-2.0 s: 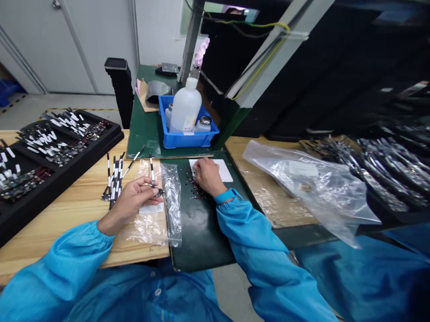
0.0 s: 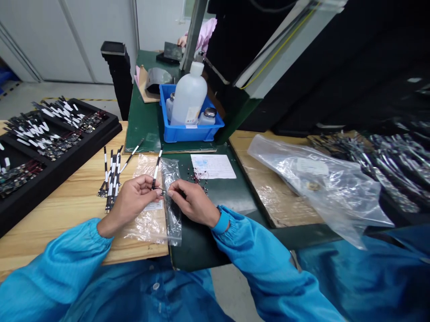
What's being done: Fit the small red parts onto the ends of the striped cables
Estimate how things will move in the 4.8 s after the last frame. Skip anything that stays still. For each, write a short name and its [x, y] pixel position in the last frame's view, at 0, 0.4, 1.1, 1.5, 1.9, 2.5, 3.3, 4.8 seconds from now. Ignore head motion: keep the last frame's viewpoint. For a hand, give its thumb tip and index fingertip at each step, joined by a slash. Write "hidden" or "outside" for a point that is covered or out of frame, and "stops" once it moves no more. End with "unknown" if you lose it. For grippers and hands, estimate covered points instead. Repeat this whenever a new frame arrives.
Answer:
black-and-white striped cable: [157, 171] [157, 169] [157, 170] [158, 170] [157, 170] [146, 172] [148, 169] [153, 169]
left hand: [165, 191]/[158, 187] [164, 192]/[158, 188] [165, 193]/[160, 189] [165, 193]/[159, 189] [166, 194]/[161, 188] [163, 194]/[167, 185] [162, 187]/[161, 183] [162, 191]/[163, 190]
right hand: [170, 192]/[171, 196] [170, 193]/[172, 196] [171, 194]/[172, 197] [171, 193]/[172, 197] [170, 193]/[170, 196] [176, 186]/[176, 178] [181, 182]/[180, 174] [176, 186]/[174, 189]

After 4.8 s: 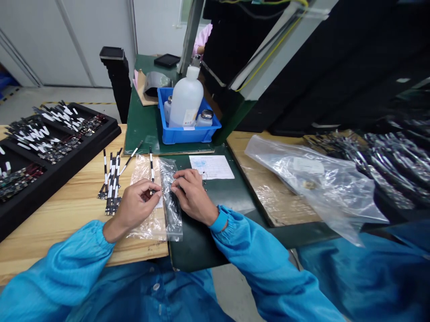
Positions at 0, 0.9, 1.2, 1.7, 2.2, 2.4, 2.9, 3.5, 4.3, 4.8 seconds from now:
black-and-white striped cable: [152, 171] [154, 168] [157, 170] [157, 170] [155, 170] [155, 171] [156, 171] [157, 166] [143, 179] [134, 188]
left hand: [161, 192]/[162, 192] [162, 191]/[156, 188] [162, 189]/[150, 184] [162, 190]/[153, 175] [163, 191]/[153, 174] [163, 191]/[154, 174] [163, 192]/[155, 176] [166, 195]/[161, 193] [170, 199]/[168, 190] [167, 201]/[167, 191]
right hand: [175, 187]/[173, 190] [171, 191]/[170, 194] [170, 192]/[169, 195] [170, 193]/[170, 197] [170, 193]/[170, 197] [170, 194]/[170, 197] [171, 193]/[171, 196] [173, 189]/[172, 184] [175, 189]/[174, 176] [176, 189]/[177, 177]

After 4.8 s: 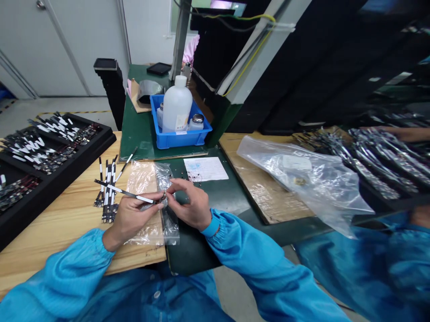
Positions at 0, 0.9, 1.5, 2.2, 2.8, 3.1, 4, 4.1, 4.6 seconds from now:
black-and-white striped cable: [129, 194] [130, 159] outside outside hidden hidden hidden hidden hidden
black-and-white striped cable: hidden hidden hidden hidden hidden hidden hidden [111, 183] [123, 167]
left hand: [162, 204]/[162, 195] [141, 182]/[143, 179] outside outside [111, 217]/[106, 213] [113, 221]/[116, 209] [111, 215]/[112, 208] [109, 206]/[108, 193] [123, 178]/[114, 167]
right hand: [170, 192]/[169, 181] [169, 192]/[169, 188] [168, 197]/[167, 197] [170, 196]/[167, 196] [185, 181]/[184, 180] [189, 178]/[188, 178] [189, 170]/[188, 172] [183, 171]/[185, 173] [184, 170]/[185, 173]

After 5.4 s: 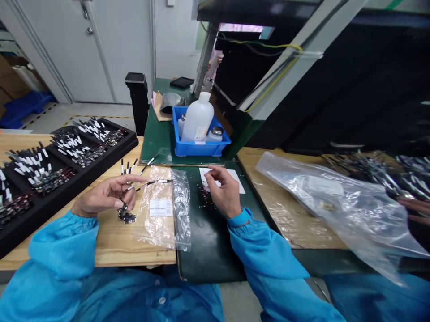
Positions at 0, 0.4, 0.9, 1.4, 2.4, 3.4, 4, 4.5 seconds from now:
black-and-white striped cable: [149, 183] [160, 195] [170, 190] [174, 191] [169, 194] [159, 194] [162, 196] [167, 175]
left hand: [123, 204]/[146, 180] [135, 221]/[157, 202] [160, 192]/[164, 189] [168, 197]/[168, 199] [165, 188]/[169, 185] [151, 213]/[143, 209] [150, 206]/[139, 206] [173, 193]/[168, 188]
right hand: [208, 175]/[208, 167] [201, 179]/[196, 175] [197, 183]/[188, 184] [195, 183]/[189, 177] [187, 193]/[182, 181] [179, 197]/[176, 197] [183, 196]/[181, 199] [183, 197]/[182, 200]

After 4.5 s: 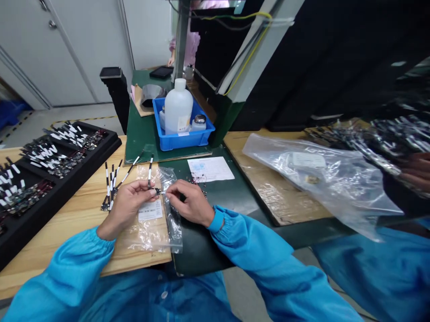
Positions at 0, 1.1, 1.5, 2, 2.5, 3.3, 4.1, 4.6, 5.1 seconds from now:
black-and-white striped cable: [150, 174] [152, 178] [154, 177] [154, 177] [147, 182] [141, 190] [139, 193] [137, 193] [134, 197]
left hand: [157, 192]/[153, 187] [161, 196]/[155, 194] [160, 197]/[157, 197] [163, 198]/[160, 196] [163, 201]/[161, 195] [166, 204]/[165, 194] stops
right hand: [169, 194]/[168, 197] [168, 195]/[168, 199] [168, 197]/[168, 200] [168, 198]/[167, 200] [170, 191]/[169, 182] [174, 192]/[167, 182] [172, 193]/[171, 178] [172, 193]/[172, 178] [172, 193]/[171, 183]

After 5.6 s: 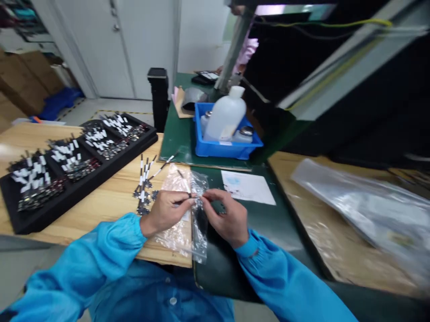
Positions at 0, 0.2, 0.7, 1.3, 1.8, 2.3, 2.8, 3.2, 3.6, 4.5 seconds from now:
black-and-white striped cable: [185, 182] [186, 172] [58, 141] [20, 175] hidden hidden hidden hidden hidden hidden
black-and-white striped cable: hidden hidden [179, 196] [179, 196] [179, 196] [180, 197] [178, 148] [171, 159] [177, 175] [186, 182]
left hand: [193, 202]/[197, 204] [187, 192]/[191, 190] [79, 161]/[76, 150] [32, 183]/[28, 179] [121, 190]/[125, 187] [155, 200]/[158, 195] [172, 178]/[167, 173] [181, 186]/[176, 183] [187, 195]/[183, 191] [191, 200]/[188, 203]
right hand: [203, 198]/[205, 194] [207, 198]/[207, 192] [207, 200]/[209, 198] [206, 203]/[205, 203] [225, 192]/[226, 191] [248, 178]/[246, 177] [217, 181]/[215, 181] [214, 179]/[212, 182] [207, 190]/[203, 190] [193, 202]/[191, 187]

